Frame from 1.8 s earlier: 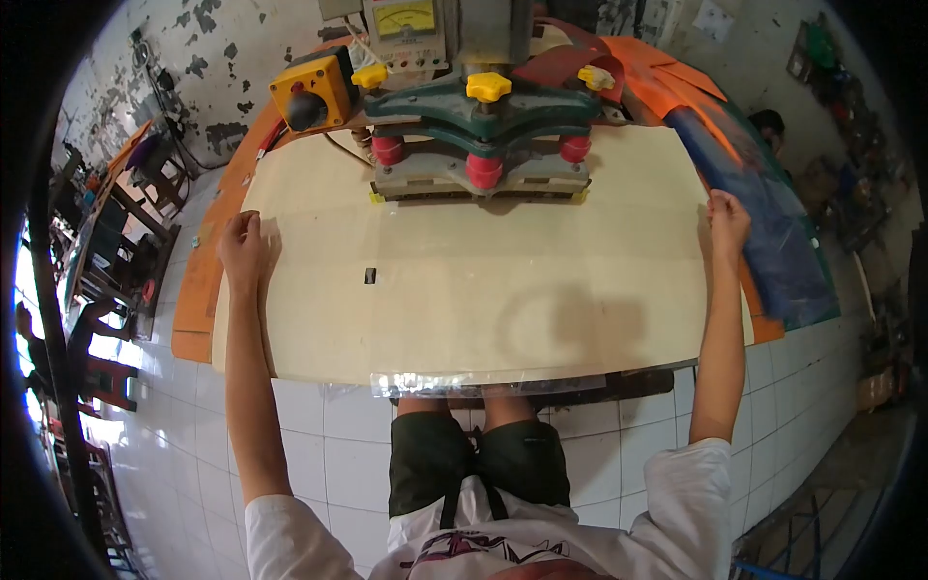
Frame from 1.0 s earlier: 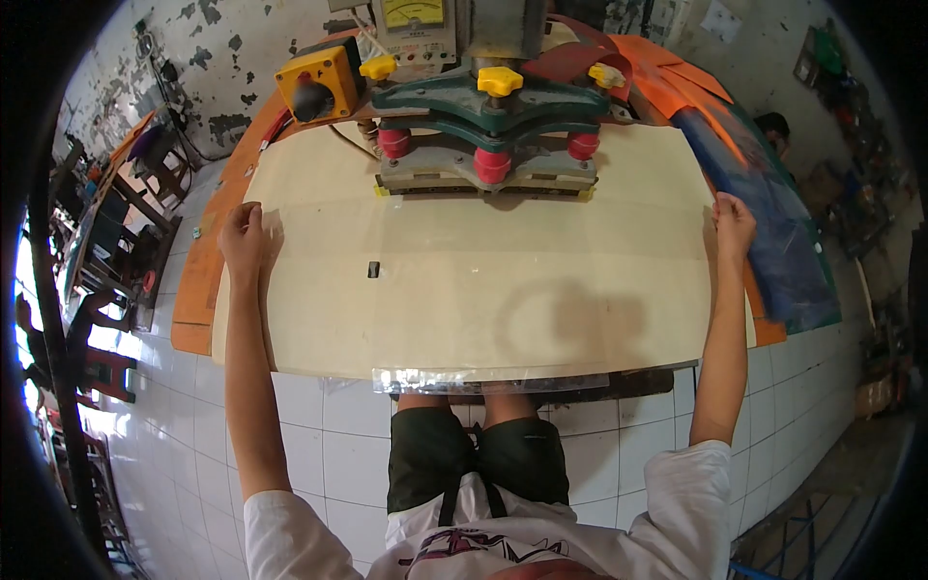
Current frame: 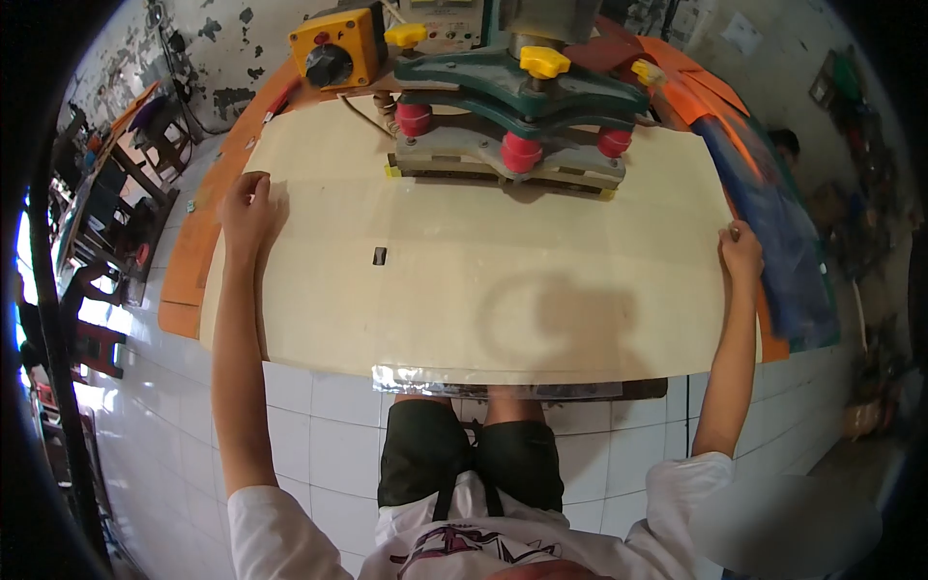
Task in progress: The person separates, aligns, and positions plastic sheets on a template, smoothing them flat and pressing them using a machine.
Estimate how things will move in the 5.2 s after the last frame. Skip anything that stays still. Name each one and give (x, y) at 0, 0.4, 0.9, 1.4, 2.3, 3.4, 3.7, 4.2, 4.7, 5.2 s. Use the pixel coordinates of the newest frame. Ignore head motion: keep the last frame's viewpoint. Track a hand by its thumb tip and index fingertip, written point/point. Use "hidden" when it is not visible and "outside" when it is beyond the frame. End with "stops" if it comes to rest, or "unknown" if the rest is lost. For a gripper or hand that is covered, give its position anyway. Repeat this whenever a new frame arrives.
clear plastic sheet: (493, 283) (486, 280) (461, 309) (484, 307) (497, 299) (469, 302) (481, 292) (484, 266) (488, 258) (498, 260)
left hand: (262, 180)/(264, 176) (275, 183)/(276, 178) (292, 195)/(292, 190) (302, 197)/(302, 188) (346, 168)/(338, 166) (405, 215)/(380, 184) (406, 203)/(392, 173) (385, 177)/(380, 187) (356, 171)/(350, 188) (350, 166)/(340, 185)
right hand: (723, 232)/(732, 225) (721, 226)/(730, 207) (719, 447)/(726, 447) (835, 266)/(847, 253) (624, 211)/(631, 206) (635, 221)/(630, 218) (652, 221)/(656, 220) (674, 199)/(668, 207) (676, 206)/(664, 214) (675, 216)/(666, 221)

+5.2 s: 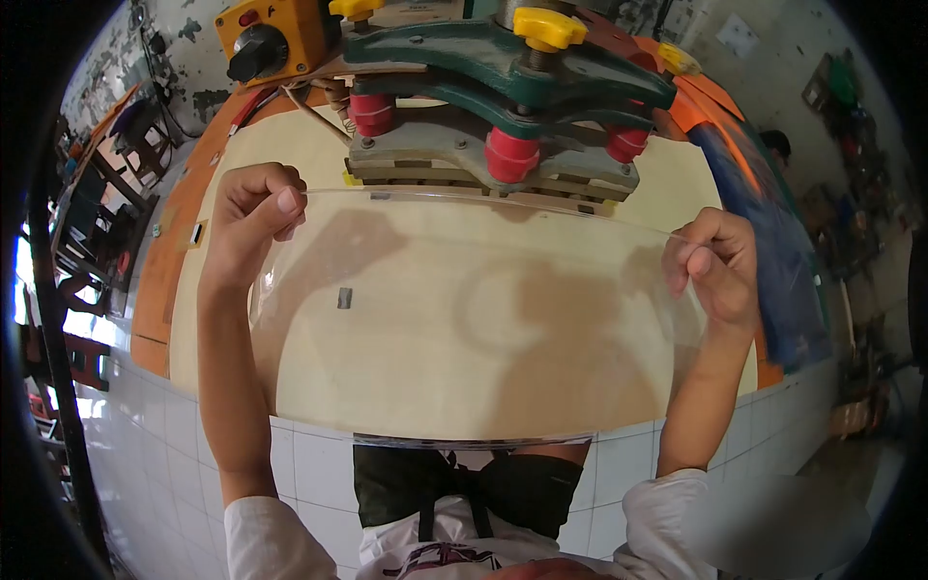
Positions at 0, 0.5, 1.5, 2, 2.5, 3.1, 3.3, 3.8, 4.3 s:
clear plastic sheet: (476, 322) (476, 336) (485, 346) (497, 397) (500, 405) (500, 420) (498, 463) (519, 548) (531, 538)
left hand: (289, 196)/(283, 218) (302, 216)/(303, 227) (443, 370)/(518, 345) (487, 394)/(489, 398) (509, 427)/(496, 425) (530, 507)/(539, 494) (538, 549)/(517, 532) outside outside
right hand: (702, 262)/(685, 259) (602, 266)/(599, 246) (597, 274)/(583, 275) (645, 341)/(629, 323) (652, 372)/(635, 344) (619, 356)/(594, 349) (593, 380)/(558, 392) (581, 489)/(550, 498) (668, 519)/(664, 520)

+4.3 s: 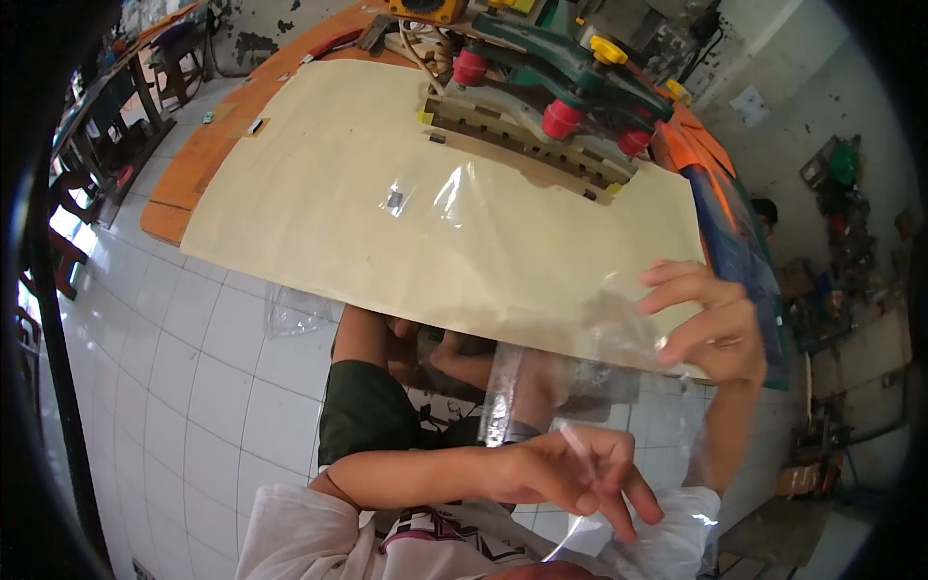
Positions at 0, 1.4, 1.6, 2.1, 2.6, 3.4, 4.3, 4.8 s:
clear plastic sheet: (558, 370) (555, 262) (527, 257) (486, 268) (475, 256) (465, 254) (497, 257) (497, 257)
left hand: (580, 513)/(608, 492) (447, 105)/(442, 107) (424, 127)/(424, 127) (391, 152)/(377, 160) (410, 144)/(390, 143) (405, 137)/(384, 137) stops
right hand: (666, 367)/(665, 358) (723, 276)/(721, 284) (701, 251)/(700, 261) (624, 240)/(630, 247) (627, 217)/(633, 225) stops

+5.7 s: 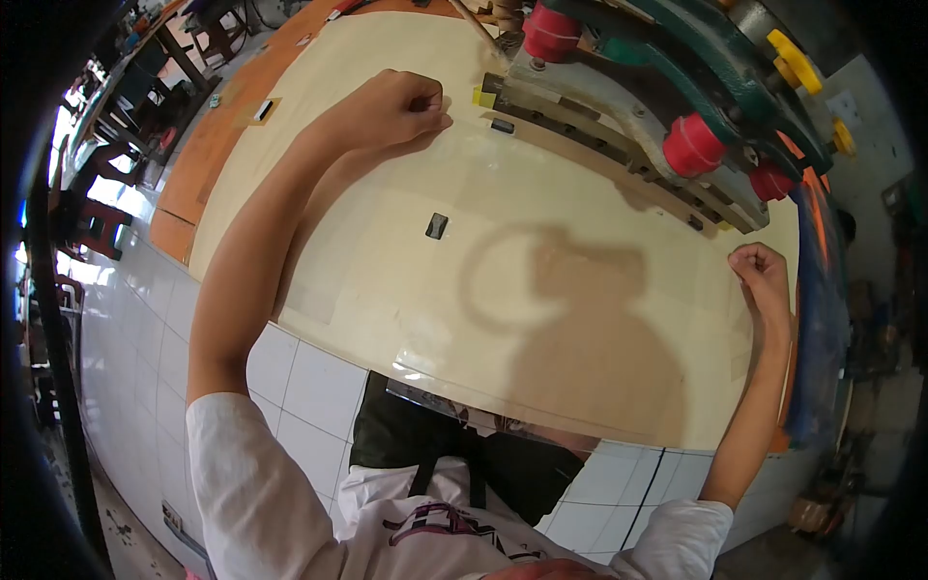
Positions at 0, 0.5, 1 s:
right hand: (731, 257)/(734, 259) (732, 258)/(735, 261) (782, 274)/(795, 245)

